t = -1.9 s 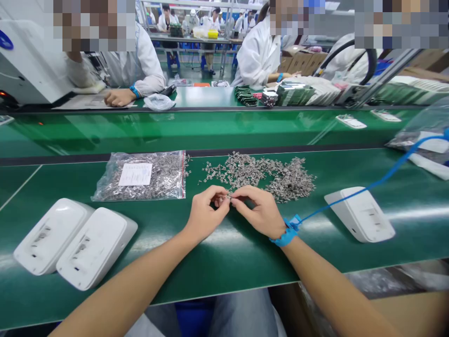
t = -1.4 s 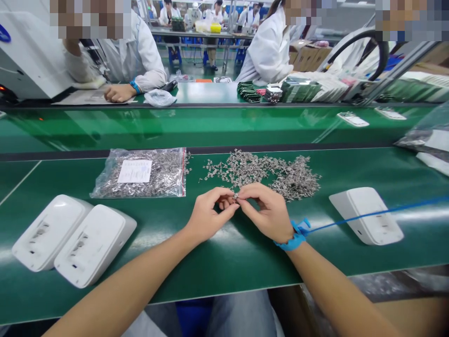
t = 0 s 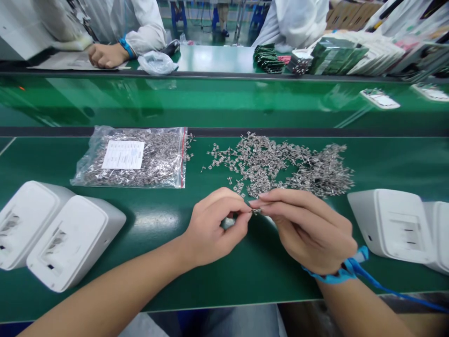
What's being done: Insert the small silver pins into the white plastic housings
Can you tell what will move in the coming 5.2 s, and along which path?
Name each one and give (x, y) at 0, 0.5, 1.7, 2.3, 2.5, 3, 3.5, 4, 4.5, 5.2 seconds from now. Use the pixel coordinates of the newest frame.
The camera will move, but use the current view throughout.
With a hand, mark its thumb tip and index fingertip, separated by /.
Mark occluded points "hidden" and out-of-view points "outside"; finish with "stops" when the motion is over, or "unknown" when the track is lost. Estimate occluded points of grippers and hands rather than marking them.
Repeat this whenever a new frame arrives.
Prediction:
small silver pins: (255, 211) (249, 208) (251, 205) (248, 200) (248, 202) (247, 205) (245, 197) hidden hidden hidden
left hand: (247, 213)/(253, 215) (242, 216)/(248, 214) (248, 207)/(248, 202) (245, 204)/(248, 199) (242, 203)/(246, 200) (240, 207)/(242, 207) (240, 201)/(242, 192) (222, 180)/(227, 179) (211, 171)/(218, 163) (255, 195)/(260, 195)
right hand: (272, 208)/(259, 211) (260, 212)/(253, 211) (259, 207)/(261, 209) (256, 205)/(251, 204) (255, 204)/(251, 205) (251, 211)/(253, 210) (250, 206)/(251, 196) (303, 165)/(300, 163) (284, 168)/(285, 171) (281, 164)/(282, 169)

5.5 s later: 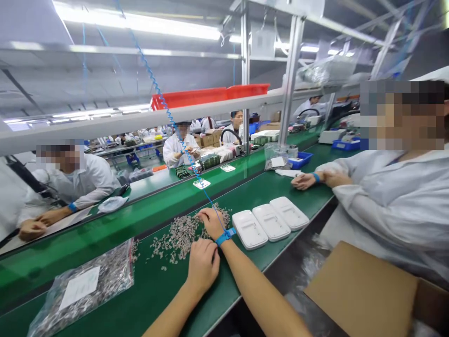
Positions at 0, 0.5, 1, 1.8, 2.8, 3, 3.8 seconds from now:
white plastic housing: (249, 229) (244, 229) (209, 293) (209, 304) (208, 310) stops
left hand: (213, 252)/(217, 252) (265, 252)/(259, 235) (195, 289)/(199, 288) (190, 278)/(189, 281) (193, 291)/(186, 289) stops
right hand: (202, 214)/(200, 216) (257, 214)/(254, 214) (211, 264)/(210, 267) (195, 277)/(190, 280) (198, 295)/(196, 291) stops

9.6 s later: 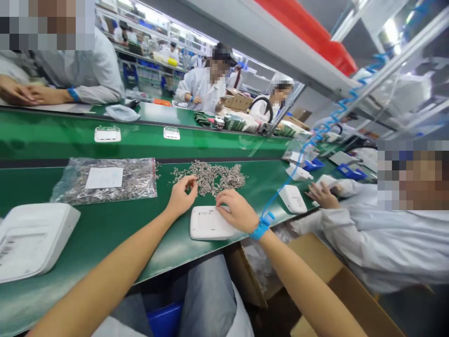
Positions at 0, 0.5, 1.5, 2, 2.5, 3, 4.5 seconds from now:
white plastic housing: (212, 223) (204, 223) (204, 221) (205, 222) (194, 237) (93, 246) (93, 243)
left hand: (194, 185)/(196, 178) (199, 199)/(201, 195) (200, 210)/(205, 197) (200, 212)/(205, 195) (181, 229)/(188, 209) (62, 255)/(64, 239) outside
right hand: (217, 204)/(215, 207) (205, 210)/(204, 212) (212, 214)/(205, 213) (209, 216)/(202, 217) (203, 223)/(194, 219) (183, 215)/(182, 210) (183, 212)/(185, 205)

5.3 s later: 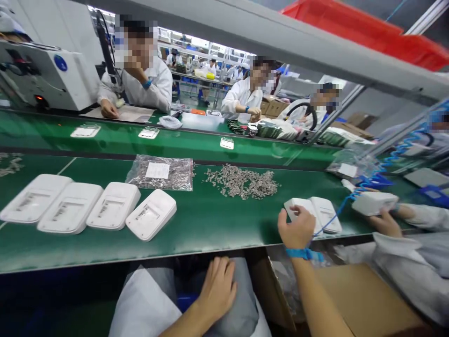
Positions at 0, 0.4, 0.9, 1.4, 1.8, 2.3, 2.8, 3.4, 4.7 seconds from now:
white plastic housing: (302, 213) (277, 217) (213, 221) (214, 225) (213, 225) (213, 224) (215, 227) stops
left hand: (235, 284)/(237, 267) (246, 302)/(241, 282) (219, 224)/(218, 222) (209, 224)/(207, 211) (203, 216)/(203, 211) (200, 215)/(204, 213) (206, 213)/(211, 211) (208, 215)/(210, 215) (210, 217)/(210, 215)
right hand: (281, 211)/(289, 207) (264, 226)/(271, 220) (219, 187)/(218, 187) (219, 191)/(217, 192) (220, 192)/(214, 191) (212, 200)/(209, 202) (217, 216)/(216, 220) (217, 217)/(216, 217) (221, 220)/(217, 225)

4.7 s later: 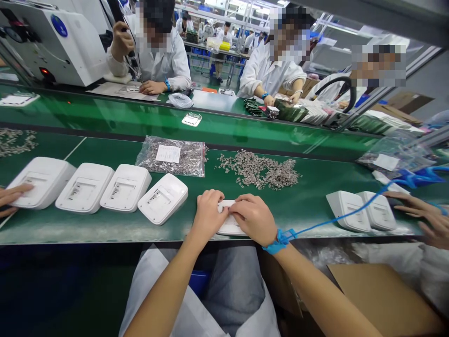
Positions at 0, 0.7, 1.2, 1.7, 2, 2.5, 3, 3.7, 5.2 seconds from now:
white plastic housing: (232, 217) (199, 218) (180, 198) (131, 183) (135, 180) stops
white plastic housing: (349, 211) (349, 211) (349, 211) (353, 205) (296, 207) (269, 208) (265, 211) (272, 213) (263, 215)
left hand: (223, 205)/(224, 203) (182, 221)/(179, 207) (159, 207)/(146, 200) (174, 178)/(171, 166) (253, 192)/(253, 190) (250, 202)/(258, 191) (251, 193)/(255, 188) (251, 196)/(256, 195) (248, 195)/(249, 196)
right hand: (236, 209)/(231, 214) (259, 194)/(260, 194) (260, 195)/(261, 195) (328, 204)/(341, 208) (276, 200)/(276, 200) (303, 171)/(300, 173) (253, 188)/(254, 188) (255, 199)/(257, 194) (260, 203)/(257, 204)

